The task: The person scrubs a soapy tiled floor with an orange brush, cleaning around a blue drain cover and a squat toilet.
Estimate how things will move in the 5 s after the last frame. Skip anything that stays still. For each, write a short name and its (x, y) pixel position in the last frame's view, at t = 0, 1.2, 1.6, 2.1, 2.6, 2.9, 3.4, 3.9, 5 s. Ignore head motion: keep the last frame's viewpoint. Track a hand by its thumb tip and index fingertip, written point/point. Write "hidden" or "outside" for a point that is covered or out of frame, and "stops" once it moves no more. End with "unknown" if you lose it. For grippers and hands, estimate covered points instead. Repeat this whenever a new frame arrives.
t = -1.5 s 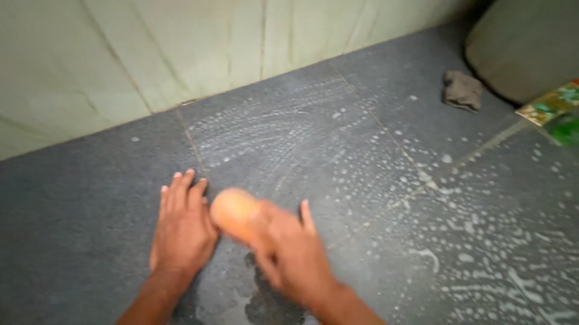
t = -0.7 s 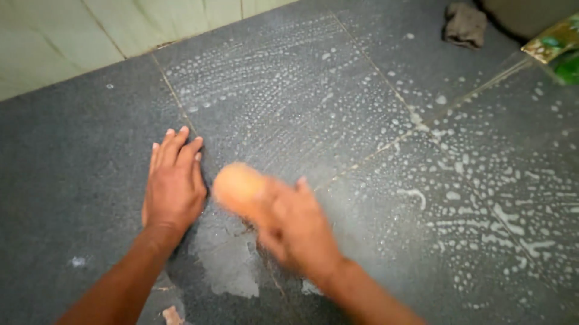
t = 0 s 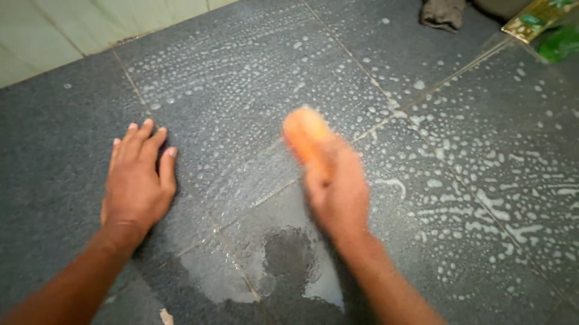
orange scrub brush: (311, 144) (344, 114) (379, 171) (411, 147) (299, 186) (219, 249) (194, 208) (180, 163) (481, 118)
left hand: (171, 152)/(162, 130) (285, 154)/(282, 123) (292, 151)/(290, 121) (312, 144)/(318, 120) (263, 129)/(268, 109) (243, 132)/(243, 123) (152, 116)/(151, 130) (139, 109)/(155, 119) (331, 136)/(324, 118)
right hand: (315, 164)/(329, 142) (341, 145)/(349, 116) (382, 198)/(405, 171) (410, 174)/(428, 151) (312, 217)/(304, 191) (274, 213)/(271, 196) (227, 217)/(217, 195) (182, 177)/(166, 144) (456, 133)/(482, 123)

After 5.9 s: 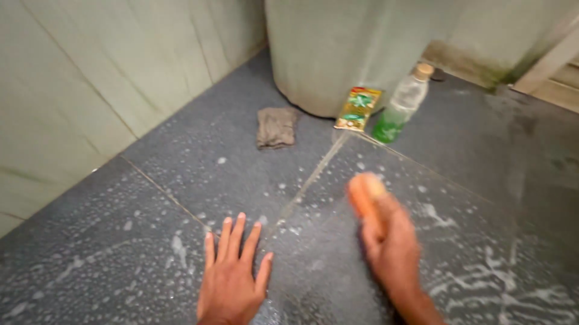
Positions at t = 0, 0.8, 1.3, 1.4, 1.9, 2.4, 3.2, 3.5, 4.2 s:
orange scrub brush: (370, 204) (278, 199) (293, 178) (294, 179) (277, 173) (251, 176) (163, 197) (194, 151) (175, 133)
left hand: (269, 256)/(255, 222) (260, 251)/(244, 215) (225, 258)/(212, 222) (222, 256)/(211, 221) (209, 250)/(196, 219) (193, 252)/(176, 223) (191, 256)/(170, 226) (193, 252)/(174, 223) (191, 249)/(173, 220)
right hand: (368, 221)/(379, 192) (284, 221)/(289, 188) (289, 195)/(303, 169) (290, 195)/(306, 170) (276, 192)/(284, 165) (251, 195)/(258, 167) (180, 201)/(174, 173) (201, 173)/(200, 143) (187, 150)/(181, 123)

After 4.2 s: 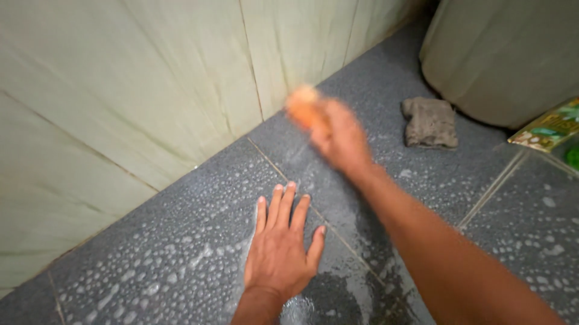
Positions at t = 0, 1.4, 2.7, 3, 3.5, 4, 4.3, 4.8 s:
orange scrub brush: (310, 111) (409, 282) outside outside outside outside outside outside
left hand: (322, 230)/(303, 197) (333, 267)/(318, 229) outside outside outside outside/(324, 322) outside outside
right hand: (316, 130)/(319, 101) (410, 306)/(425, 277) outside outside outside outside outside outside

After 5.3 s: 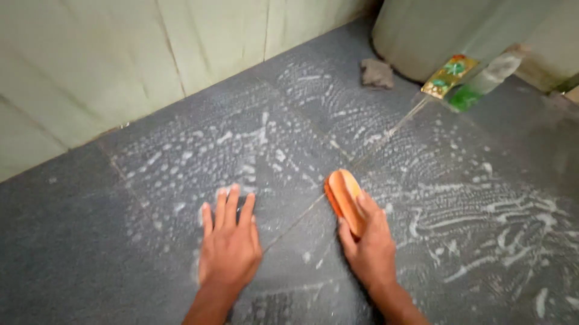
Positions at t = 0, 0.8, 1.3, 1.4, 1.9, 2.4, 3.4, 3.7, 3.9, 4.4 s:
orange scrub brush: (347, 202) (373, 209) (363, 231) (315, 286) (247, 304) (213, 220) (137, 166) (100, 177) (113, 170) (42, 229)
left hand: (253, 221)/(249, 194) (258, 216)/(258, 193) (252, 245)/(251, 222) (245, 245)/(248, 224) (167, 299)/(167, 270) (110, 312)/(91, 279) (128, 324)/(103, 289) outside/(122, 295) outside/(83, 289) outside/(57, 287)
right hand: (343, 223)/(364, 199) (361, 243)/(367, 215) (362, 256)/(370, 226) (334, 306)/(334, 272) outside/(248, 305) (219, 246)/(224, 214) (135, 187)/(146, 156) (111, 198)/(113, 163) (112, 190)/(119, 152) (76, 237)/(66, 197)

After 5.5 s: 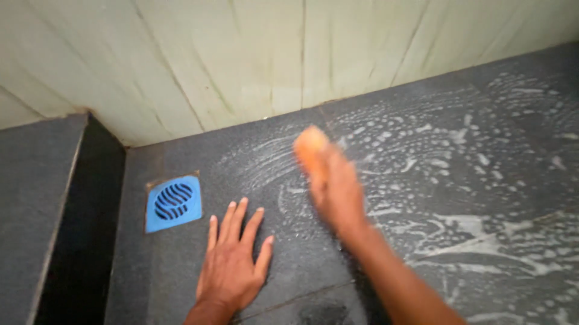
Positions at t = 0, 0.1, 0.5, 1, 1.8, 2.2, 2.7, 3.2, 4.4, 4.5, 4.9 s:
orange scrub brush: (314, 156) (282, 203) (249, 274) (392, 281) outside outside outside outside (542, 222) outside (550, 156)
left hand: (270, 241)/(259, 207) (263, 239)/(248, 209) (215, 238)/(208, 220) (315, 263)/(304, 234) (469, 306)/(459, 264) outside/(547, 302) outside/(512, 304) outside/(526, 291) (459, 216)/(451, 182) (462, 215)/(454, 182) (467, 212)/(459, 179)
right hand: (318, 174)/(325, 148) (305, 215)/(304, 182) (268, 291)/(269, 258) (393, 315)/(404, 287) outside outside outside outside (532, 240)/(566, 199) (553, 217)/outside (525, 169)/(560, 138)

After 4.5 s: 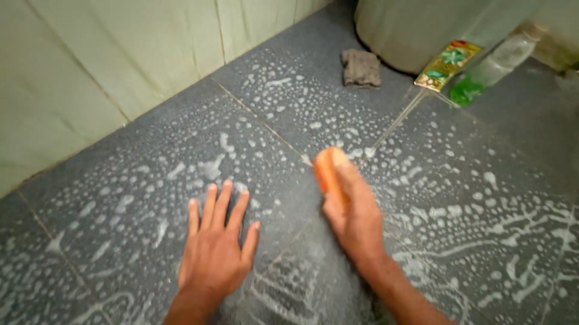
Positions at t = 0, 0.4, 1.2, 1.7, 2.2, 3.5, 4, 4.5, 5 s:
orange scrub brush: (334, 180) (311, 140) (301, 105) (287, 133) (264, 195) (300, 150) (277, 118) (268, 126) (276, 161)
left hand: (256, 227)/(242, 192) (261, 221)/(247, 188) (261, 214)/(248, 182) (239, 217)/(219, 187) (208, 261)/(188, 222) (217, 247)/(193, 215) (220, 235)/(200, 211) (208, 224)/(179, 204) (187, 258)/(165, 245)
right hand: (323, 199)/(337, 164) (301, 157)/(311, 123) (288, 120)/(296, 94) (280, 153)/(293, 121) (266, 217)/(269, 179) (293, 167)/(308, 136) (275, 134)/(282, 99) (268, 147)/(276, 112) (278, 172)/(281, 144)

